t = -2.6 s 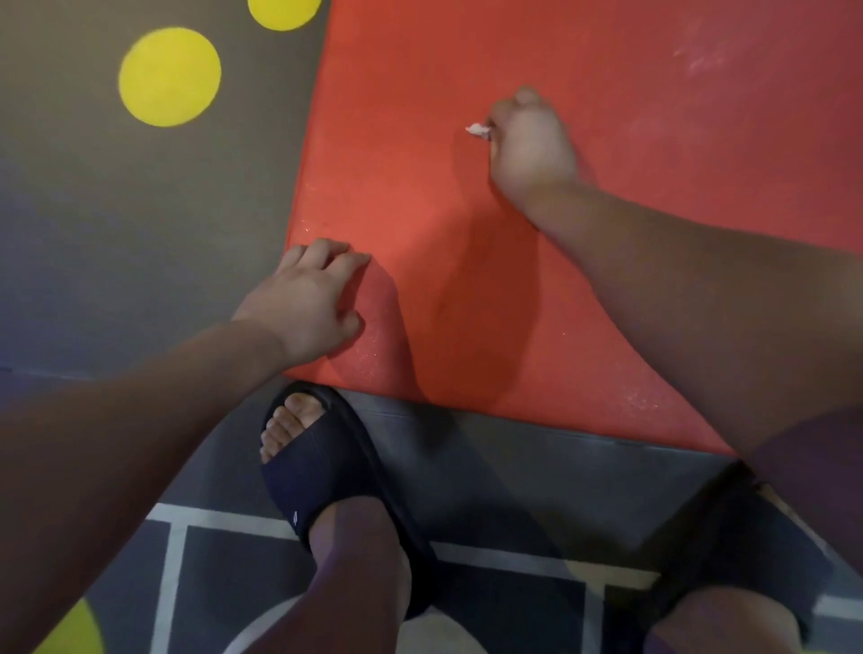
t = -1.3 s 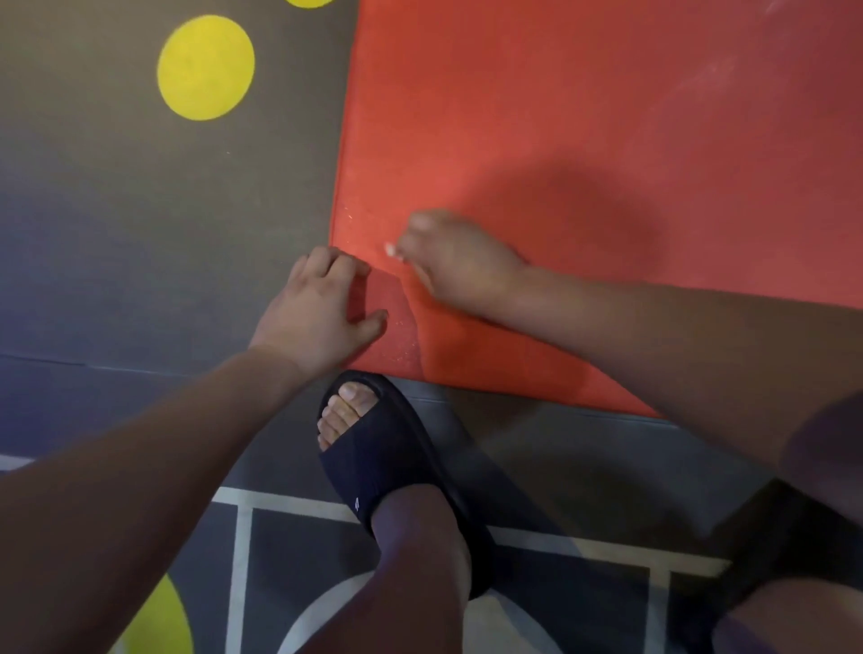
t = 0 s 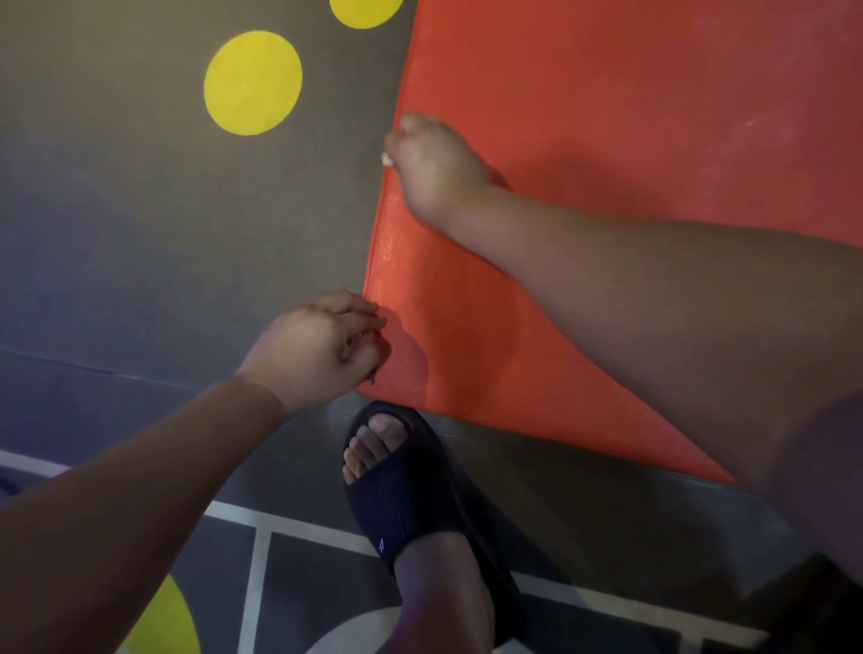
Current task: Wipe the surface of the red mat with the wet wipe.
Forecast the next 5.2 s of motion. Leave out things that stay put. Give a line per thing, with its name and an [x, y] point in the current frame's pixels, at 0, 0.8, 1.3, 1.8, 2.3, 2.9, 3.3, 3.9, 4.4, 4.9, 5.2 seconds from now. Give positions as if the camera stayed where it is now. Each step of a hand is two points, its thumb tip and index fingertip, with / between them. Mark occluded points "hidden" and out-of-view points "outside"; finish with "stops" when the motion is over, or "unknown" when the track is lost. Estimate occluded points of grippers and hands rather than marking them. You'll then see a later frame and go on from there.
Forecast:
crumpled soiled wet wipe: [387, 159] [413, 345] [460, 407] [503, 430] [480, 422] [395, 381] [356, 383] [395, 420] [644, 467] [672, 457] outside
left hand: [374, 343]/[377, 332] [369, 364]/[369, 356] [410, 376]/[400, 327] [422, 397]/[400, 339] [398, 395]/[397, 331] [317, 372]/[321, 340] [295, 360]/[302, 341] [327, 383]/[329, 360] [485, 429]/[499, 406] [553, 438]/[549, 413] [578, 410]/[588, 383]
right hand: [408, 157]/[398, 156] [431, 340]/[432, 340] [472, 411]/[477, 403] [524, 443]/[521, 433] [505, 438]/[505, 434] [415, 379]/[414, 373] [367, 390]/[371, 378] [405, 419]/[394, 407] [679, 472]/[653, 456] [696, 481]/[687, 473] outside

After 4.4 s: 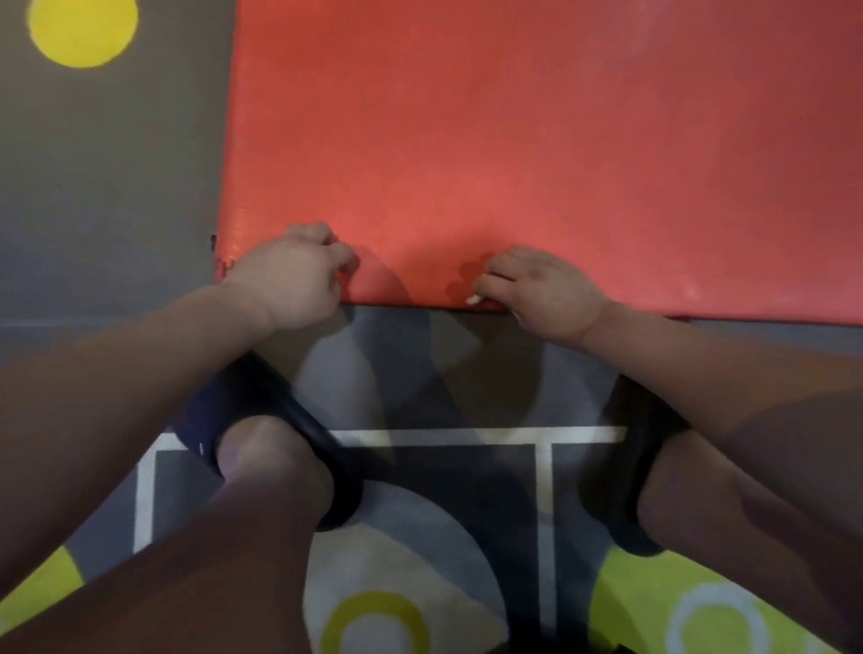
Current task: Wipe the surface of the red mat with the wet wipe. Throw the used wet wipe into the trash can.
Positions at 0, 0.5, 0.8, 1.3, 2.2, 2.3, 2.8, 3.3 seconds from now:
crumpled soiled wet wipe: [475, 299] [492, 283] [658, 246] [643, 91] [473, 158] [490, 183] hidden hidden
left hand: [332, 277]/[349, 268] [390, 275]/[389, 263] [407, 249]/[419, 235] [427, 164]/[427, 157] [429, 109]/[428, 117] [430, 111]/[420, 124] unknown
right hand: [497, 293]/[481, 291] [510, 297]/[506, 295] [675, 271]/[674, 262] [655, 80]/[664, 87] [480, 192]/[464, 192] [496, 216]/[476, 212] unknown

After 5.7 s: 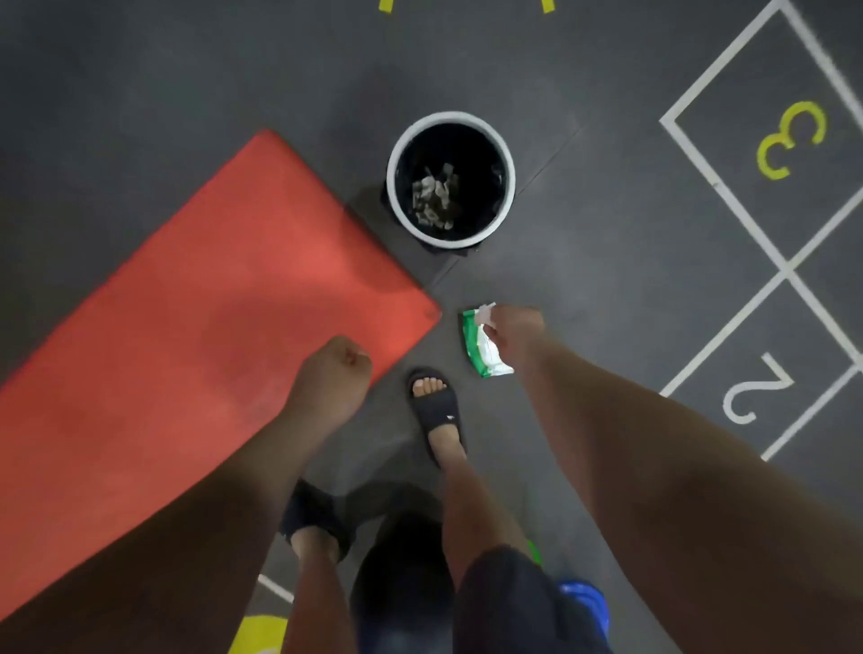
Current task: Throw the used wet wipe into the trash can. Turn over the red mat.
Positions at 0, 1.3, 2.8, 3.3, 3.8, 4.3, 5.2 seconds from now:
red mat: [182, 357] [182, 357] outside outside outside outside [44, 464]
crumpled soiled wet wipe: [484, 316] [460, 262] stops
left hand: [362, 353]/[361, 367] [258, 505]/[250, 491] outside outside outside outside [71, 538]/[63, 519]
right hand: [492, 315]/[495, 311] [289, 450]/[284, 453] outside outside outside outside outside

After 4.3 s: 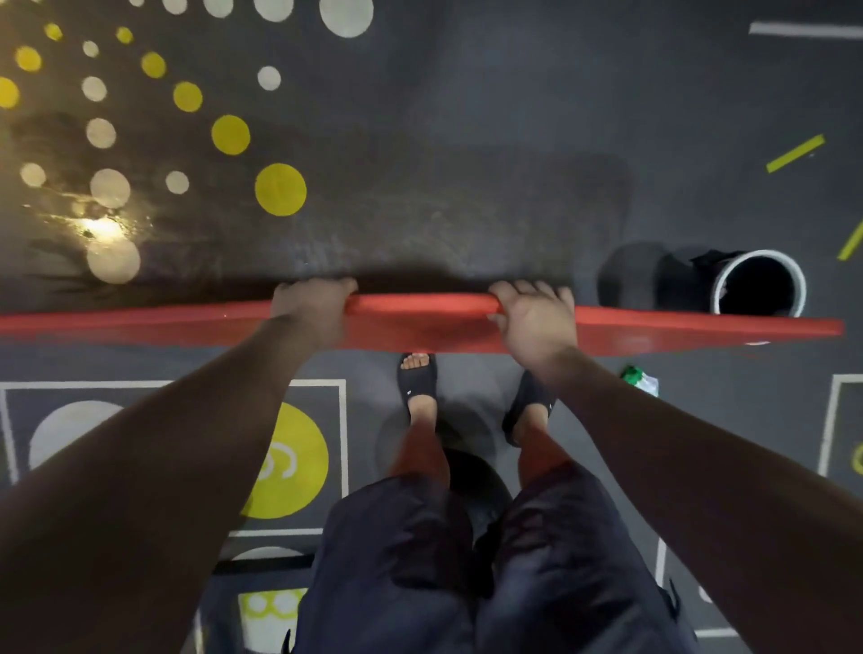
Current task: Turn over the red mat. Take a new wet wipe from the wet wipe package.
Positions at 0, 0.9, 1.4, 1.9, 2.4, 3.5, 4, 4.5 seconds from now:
red mat: [411, 321] [432, 218] [474, 234] [520, 250] [518, 255] [502, 286] [559, 315] [559, 315]
green and white wet wipe package: [641, 382] [641, 382] [641, 382] [641, 382] [641, 382] [641, 382] [641, 382] [626, 407]
left hand: [340, 322]/[352, 294] [457, 278]/[447, 262] [501, 295]/[495, 278] [524, 295]/[530, 275] [523, 317]/[529, 290] [488, 355]/[512, 328] [583, 343]/[581, 330] [598, 380]/[600, 376]
right hand: [493, 317]/[496, 295] [473, 191]/[478, 140] [563, 303]/[569, 286] [598, 317]/[616, 323] [613, 326]/[613, 329] [598, 341]/[592, 342] [637, 381]/[641, 381] [626, 392]/[630, 388]

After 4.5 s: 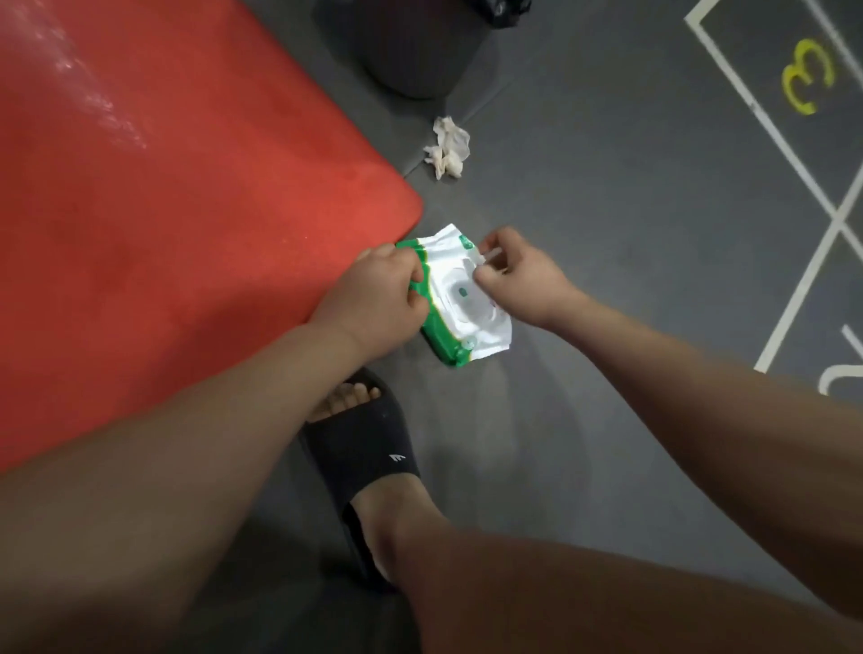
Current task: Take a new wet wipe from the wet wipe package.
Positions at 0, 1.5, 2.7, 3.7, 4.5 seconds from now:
green and white wet wipe package: [458, 295] [470, 311] [474, 311] [458, 280] [449, 278]
clean white wet wipe: hidden [456, 288] [474, 280] [447, 170] [372, 198]
left hand: [408, 298]/[409, 288] [442, 288]/[434, 290] [445, 292]/[438, 294] [430, 143]/[436, 142] [355, 176]/[349, 204]
right hand: [479, 270]/[480, 257] [472, 316]/[481, 318] [486, 260]/[484, 271] [453, 277]/[463, 234] [461, 261]/[462, 264]

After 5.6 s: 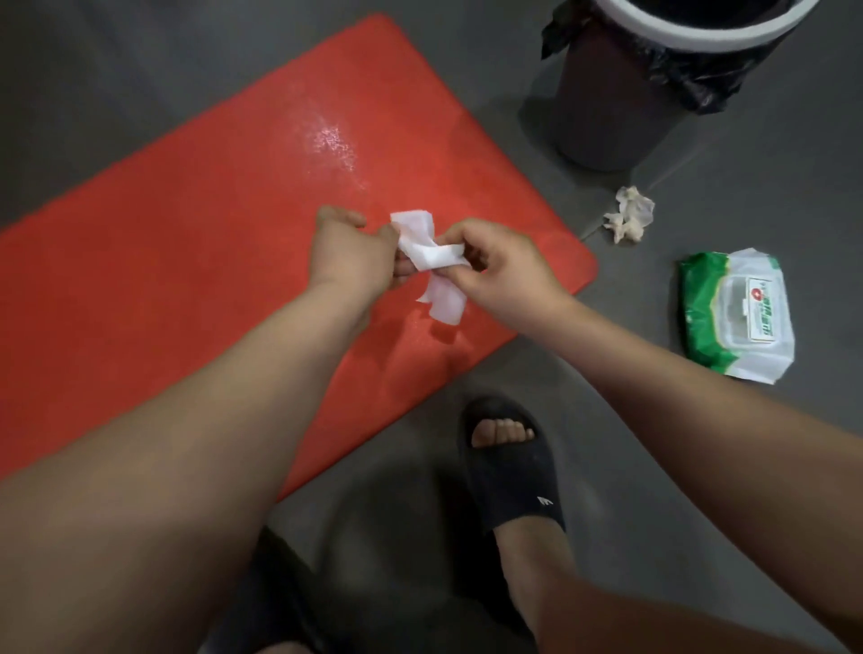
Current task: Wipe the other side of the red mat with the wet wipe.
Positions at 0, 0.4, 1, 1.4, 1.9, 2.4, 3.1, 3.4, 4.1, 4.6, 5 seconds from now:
clean white wet wipe: [431, 262] [481, 261] [499, 256] [538, 256] [564, 289] [570, 259] [527, 286] [550, 263] [545, 258] [514, 272] [495, 273]
left hand: [386, 226]/[363, 218] [472, 269]/[471, 252] [471, 259]/[495, 248] [465, 288]/[463, 267] [455, 341]/[449, 272] [459, 343]/[456, 273] [457, 338]/[455, 270] stops
right hand: [441, 268]/[441, 250] [470, 245]/[494, 253] [521, 239]/[518, 234] [551, 242]/[557, 255] [583, 268]/[574, 286] [565, 257]/[587, 266] [535, 286]/[538, 286] [555, 269]/[559, 269] [548, 267]/[548, 266] [520, 284]/[520, 282] [505, 281]/[509, 278]

